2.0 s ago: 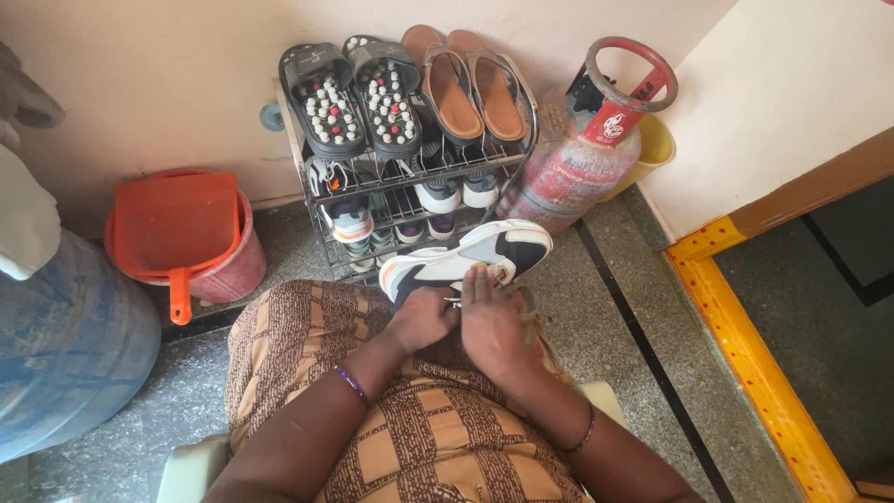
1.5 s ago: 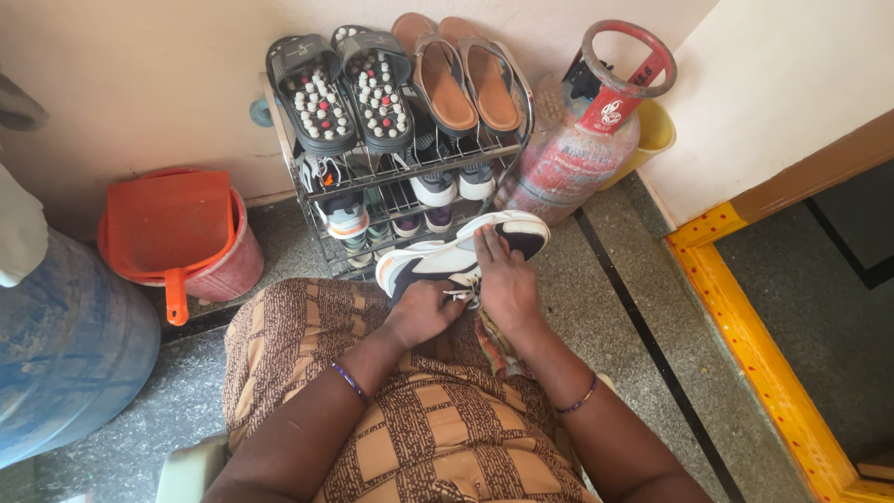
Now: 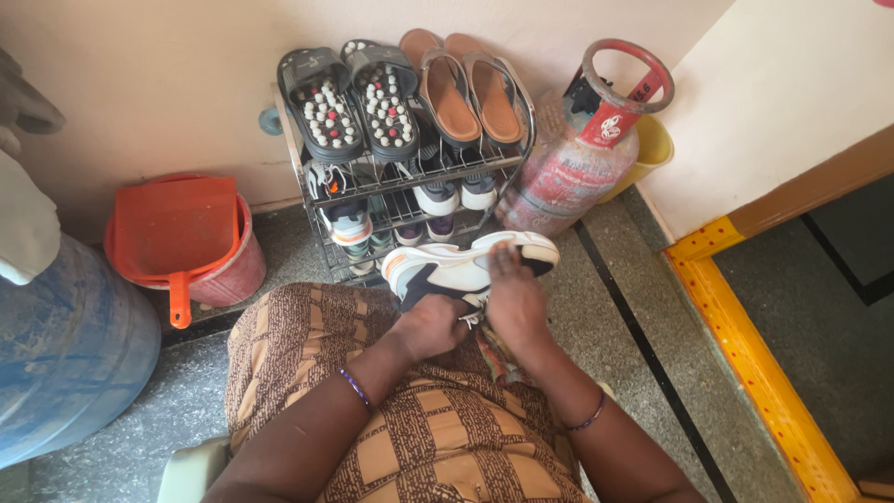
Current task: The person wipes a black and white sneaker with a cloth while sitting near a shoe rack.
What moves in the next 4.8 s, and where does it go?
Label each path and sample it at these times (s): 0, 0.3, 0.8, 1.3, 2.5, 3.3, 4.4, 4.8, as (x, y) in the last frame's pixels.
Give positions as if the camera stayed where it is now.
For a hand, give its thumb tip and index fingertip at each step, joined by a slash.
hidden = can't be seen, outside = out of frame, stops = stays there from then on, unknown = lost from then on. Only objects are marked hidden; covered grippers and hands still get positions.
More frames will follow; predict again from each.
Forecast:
multicolored checked cloth: (500, 349) (499, 355) (498, 349) (504, 342) (527, 333) (498, 353) (517, 345) (507, 349)
right hand: (508, 283)/(502, 247) (485, 289)/(471, 257) (502, 289)/(487, 251) (510, 279)/(487, 251) (489, 296)/(491, 254) (485, 302)/(449, 275) (507, 294)/(475, 291) (495, 292)/(455, 288)

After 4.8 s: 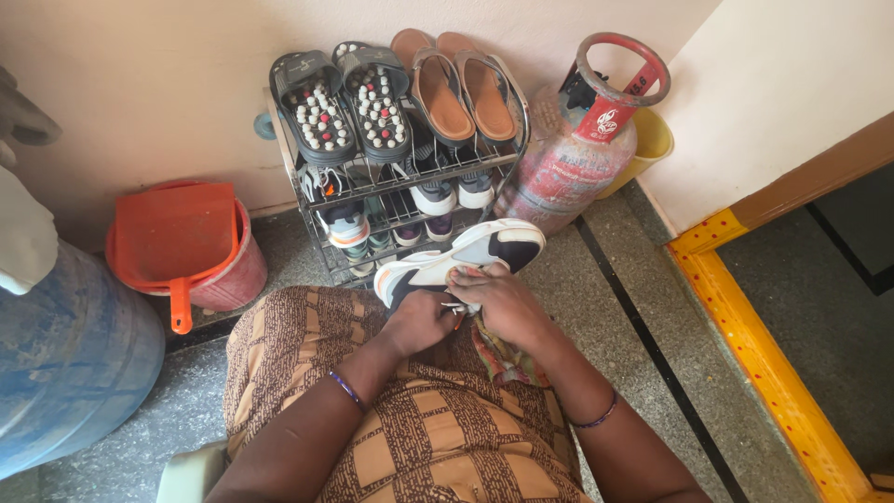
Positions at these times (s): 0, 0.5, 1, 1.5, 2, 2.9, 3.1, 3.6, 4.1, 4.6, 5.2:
multicolored checked cloth: (506, 347) (496, 350) (504, 350) (508, 345) (501, 350) (497, 341) (496, 330) (498, 341) (498, 347) (494, 335) (503, 340)
left hand: (454, 317)/(453, 310) (458, 323)/(455, 315) (460, 328)/(454, 322) (457, 324)/(452, 316) (457, 322)/(453, 313) (441, 296)/(437, 303) (437, 290)/(436, 298) (438, 293)/(437, 301) (434, 295)/(440, 301) (432, 291)/(436, 299) (450, 292)/(436, 296)
right hand: (492, 289)/(453, 286) (478, 295)/(444, 284) (482, 299)/(446, 287) (486, 285)/(452, 283) (482, 299)/(443, 289) (478, 293)/(455, 262) (501, 262)/(481, 229) (482, 282)/(459, 270) (478, 292)/(452, 273) (502, 279)/(483, 239) (492, 270)/(453, 263)

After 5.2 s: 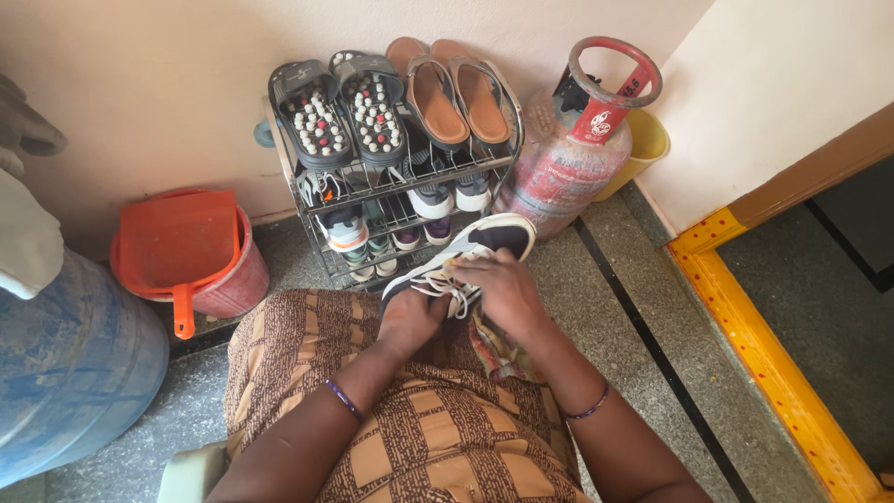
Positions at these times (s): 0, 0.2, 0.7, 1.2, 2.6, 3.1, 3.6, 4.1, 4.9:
left hand: (448, 296)/(434, 300) (449, 303)/(444, 303) (447, 319)/(449, 311) (448, 318)/(447, 312) (445, 318)/(448, 315) (452, 317)/(450, 314) (453, 318)/(454, 313) (446, 323)/(448, 314) (456, 316)/(443, 311)
right hand: (488, 274)/(449, 267) (487, 280)/(459, 265) (485, 279)/(454, 281) (475, 285)/(444, 283) (473, 290)/(454, 279) (495, 281)/(475, 274) (496, 272)/(480, 250) (471, 279)/(446, 281) (484, 274)/(463, 273)

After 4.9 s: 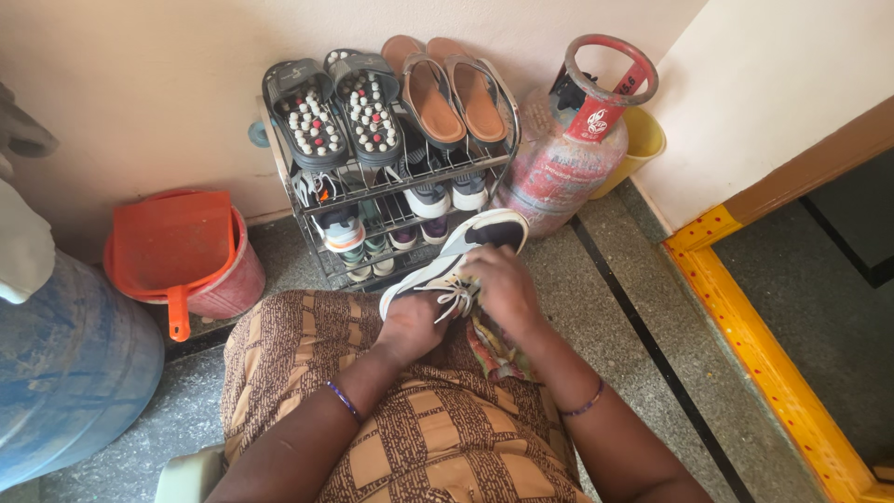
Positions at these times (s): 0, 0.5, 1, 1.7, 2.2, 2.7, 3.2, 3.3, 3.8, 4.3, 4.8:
left hand: (453, 314)/(440, 309) (457, 313)/(437, 311) (457, 309)/(438, 311) (455, 310)/(439, 308) (453, 308)/(434, 310) (450, 306)/(438, 300) (435, 292)/(443, 289) (430, 293)/(436, 292) (438, 290)/(441, 286) (417, 280)/(427, 272) (409, 280)/(424, 270)
right hand: (481, 272)/(460, 270) (460, 287)/(441, 278) (490, 277)/(478, 255) (496, 260)/(498, 268) (506, 276)/(484, 265) (493, 276)/(475, 254) (494, 281)/(475, 258) (494, 283)/(474, 261) (478, 276)/(473, 254) (469, 312)/(461, 288) (480, 279)/(474, 238)

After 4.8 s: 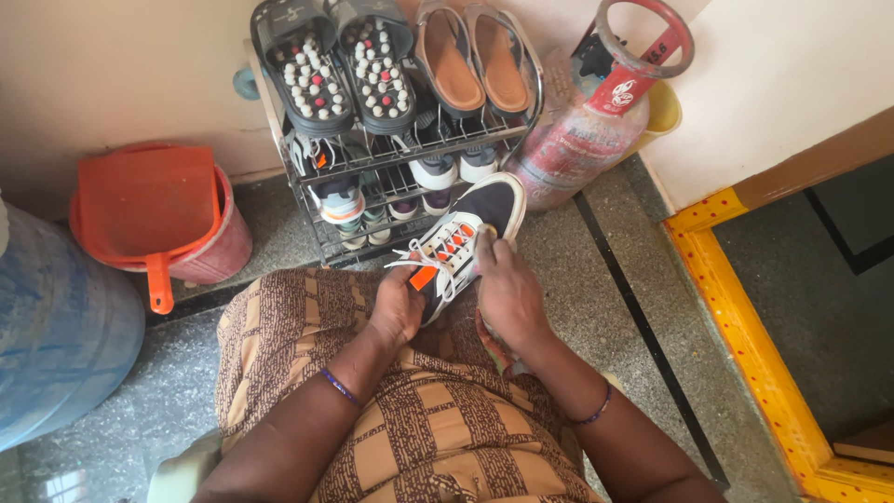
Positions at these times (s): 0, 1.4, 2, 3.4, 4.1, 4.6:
multicolored checked cloth: (493, 328) (490, 330) (527, 316) (525, 327) (512, 322) (525, 321)
left hand: (413, 262)/(428, 250) (408, 257)/(426, 250) (394, 251)/(414, 246) (400, 251)/(424, 249) (407, 253)/(427, 254) (391, 247)/(411, 246)
right hand: (493, 269)/(490, 224) (485, 267)/(468, 234) (454, 292)/(428, 263) (441, 304)/(426, 264) (477, 279)/(474, 236) (443, 305)/(416, 282)

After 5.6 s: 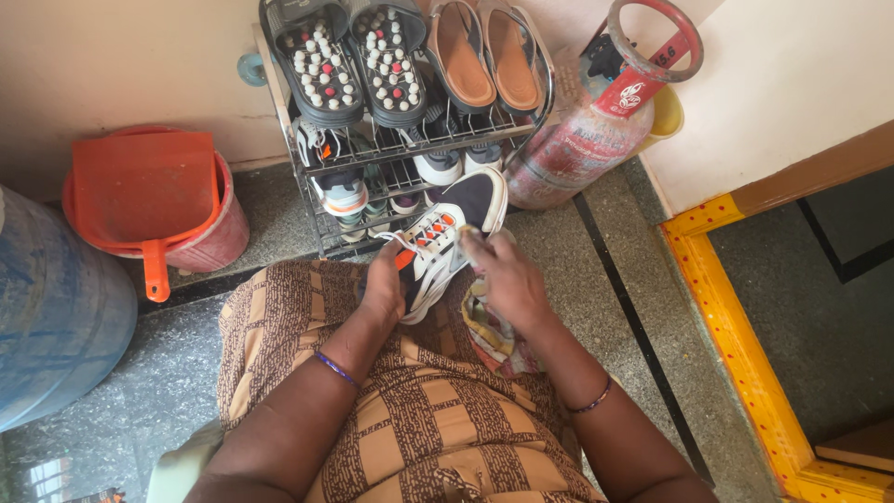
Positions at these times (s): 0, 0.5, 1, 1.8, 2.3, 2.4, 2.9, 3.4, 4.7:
multicolored checked cloth: (496, 323) (532, 313) (530, 313) (509, 320) (498, 319) (500, 319) (524, 317) (526, 312) (494, 323)
left hand: (397, 239)/(416, 239) (392, 238)/(413, 240) (395, 238)/(414, 240) (397, 237)/(419, 239) (402, 237)/(425, 239) (404, 238)/(425, 240) (385, 235)/(409, 233) (388, 230)/(411, 231) (381, 229)/(403, 232)
right hand: (485, 261)/(453, 243) (450, 294)/(418, 278) (468, 278)/(456, 241) (480, 271)/(468, 230) (480, 259)/(473, 222) (484, 262)/(479, 222) (425, 328)/(413, 313) (475, 281)/(447, 244) (469, 261)/(476, 282)

